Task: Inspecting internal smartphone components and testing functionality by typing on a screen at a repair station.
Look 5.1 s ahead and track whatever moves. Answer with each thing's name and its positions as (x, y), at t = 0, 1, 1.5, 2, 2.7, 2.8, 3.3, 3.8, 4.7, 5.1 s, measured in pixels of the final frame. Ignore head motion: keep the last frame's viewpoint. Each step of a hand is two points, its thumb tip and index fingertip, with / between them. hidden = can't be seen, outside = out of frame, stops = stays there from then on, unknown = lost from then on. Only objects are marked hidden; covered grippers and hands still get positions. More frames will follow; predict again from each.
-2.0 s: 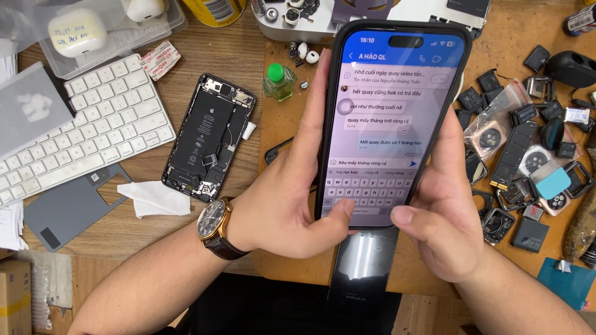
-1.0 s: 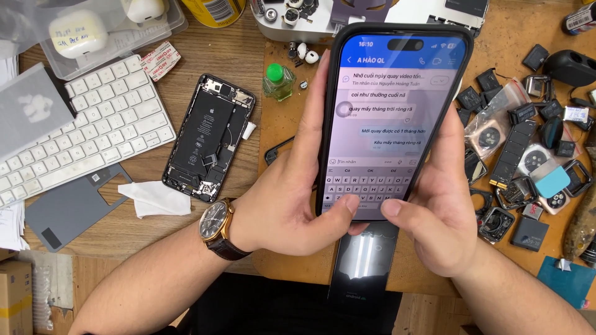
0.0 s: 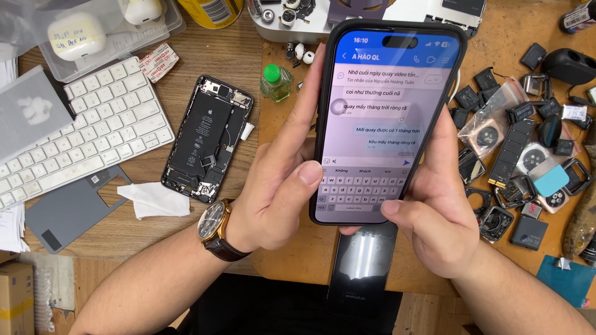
smartphone in black case: (378, 124) (382, 126) (382, 126) (385, 127) (379, 131) (375, 129) (369, 137) (368, 136) (377, 139) (384, 149)
left hand: (318, 163)/(318, 65) (336, 167)/(318, 67) (339, 166)/(318, 65) (348, 170)/(316, 68) (346, 167)/(312, 73) (342, 166)/(312, 75) (352, 166)/(316, 75) (317, 137)/(316, 70) (324, 146)/(325, 80) (338, 162)/(337, 91)
right hand: (385, 202)/(426, 93) (394, 197)/(431, 88) (410, 193)/(428, 86) (414, 194)/(433, 90) (424, 194)/(424, 93) (425, 191)/(425, 94) (429, 183)/(409, 95) (415, 163)/(395, 100) (407, 162)/(380, 114) (393, 166)/(374, 143)

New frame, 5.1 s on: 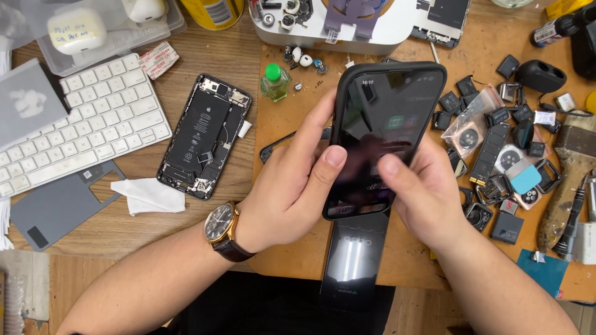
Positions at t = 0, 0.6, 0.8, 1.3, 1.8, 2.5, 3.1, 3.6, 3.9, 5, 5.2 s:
smartphone in black case: (378, 142) (386, 147) (381, 146) (370, 132) (364, 127) stops
left hand: (336, 152)/(335, 88) (342, 161)/(341, 96) (340, 158)/(339, 93) (316, 137)/(316, 75) (307, 131)/(312, 69) (309, 130)/(315, 72) (302, 127)/(305, 64) (302, 127)/(307, 66) (303, 130)/(307, 69) stops
right hand: (386, 159)/(368, 138) (445, 131)/(361, 105) (437, 131)/(368, 102) (394, 190)/(431, 85) (356, 203)/(434, 93) (372, 193)/(428, 84) (355, 208)/(427, 92) (363, 208)/(425, 89) (353, 206)/(429, 90) (352, 196)/(421, 84) (354, 197)/(423, 86)

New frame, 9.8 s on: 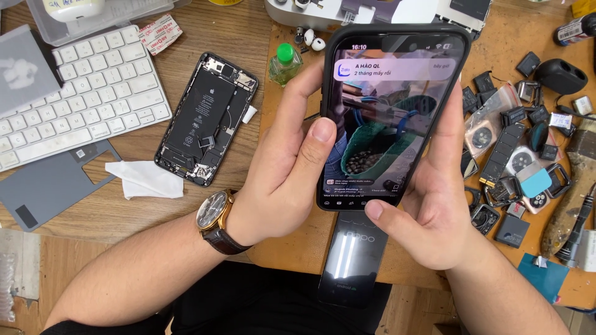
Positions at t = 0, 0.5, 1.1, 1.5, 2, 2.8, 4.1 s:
smartphone in black case: (385, 120) (379, 123) (356, 134) (391, 117) (409, 114) stops
left hand: (324, 124)/(335, 55) (332, 130)/(343, 71) (301, 98)/(342, 79) (315, 155)/(351, 68) (341, 184)/(347, 50) (362, 187)/(347, 56) (362, 198)/(343, 60)
right hand: (371, 198)/(452, 83) (365, 198)/(454, 86) (352, 203)/(428, 98) (382, 204)/(469, 76) (367, 202)/(481, 78) (404, 197)/(480, 78) (386, 200)/(481, 78)

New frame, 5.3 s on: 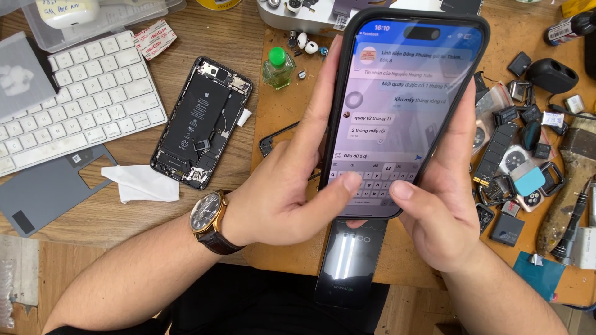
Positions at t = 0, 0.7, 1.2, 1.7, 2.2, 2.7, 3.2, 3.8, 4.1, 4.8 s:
left hand: (362, 179)/(332, 57) (369, 192)/(334, 65) (356, 172)/(327, 56) (353, 180)/(326, 56) (356, 175)/(325, 56) (363, 189)/(328, 55) (355, 184)/(327, 61) (349, 196)/(333, 56) (357, 184)/(331, 61) (360, 194)/(330, 60)
right hand: (395, 180)/(466, 80) (422, 164)/(465, 75) (383, 199)/(469, 83) (386, 198)/(470, 84) (390, 184)/(466, 81) (379, 198)/(467, 84) (384, 189)/(469, 79) (385, 194)/(458, 71) (386, 185)/(466, 76) (394, 182)/(466, 76)

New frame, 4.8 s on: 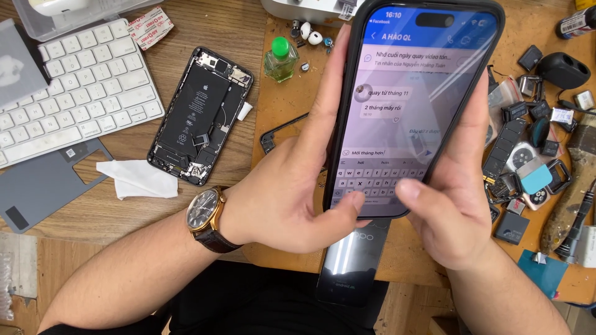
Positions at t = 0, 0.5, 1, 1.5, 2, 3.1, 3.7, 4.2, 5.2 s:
smartphone in black case: (406, 108) (405, 108) (415, 110) (498, 67) outside outside outside stops
left hand: (366, 193)/(337, 51) (361, 188)/(335, 53) (378, 202)/(337, 61) (284, 262)/(323, 71) outside/(94, 25) outside/(154, 99) outside/(94, 173) outside (288, 280)/(289, 254)
right hand: (401, 180)/(478, 70) (386, 195)/(480, 73) (438, 156)/(487, 69) (585, 81)/(534, 18) outside outside outside (343, 270)/(349, 246) (296, 300)/(304, 267)

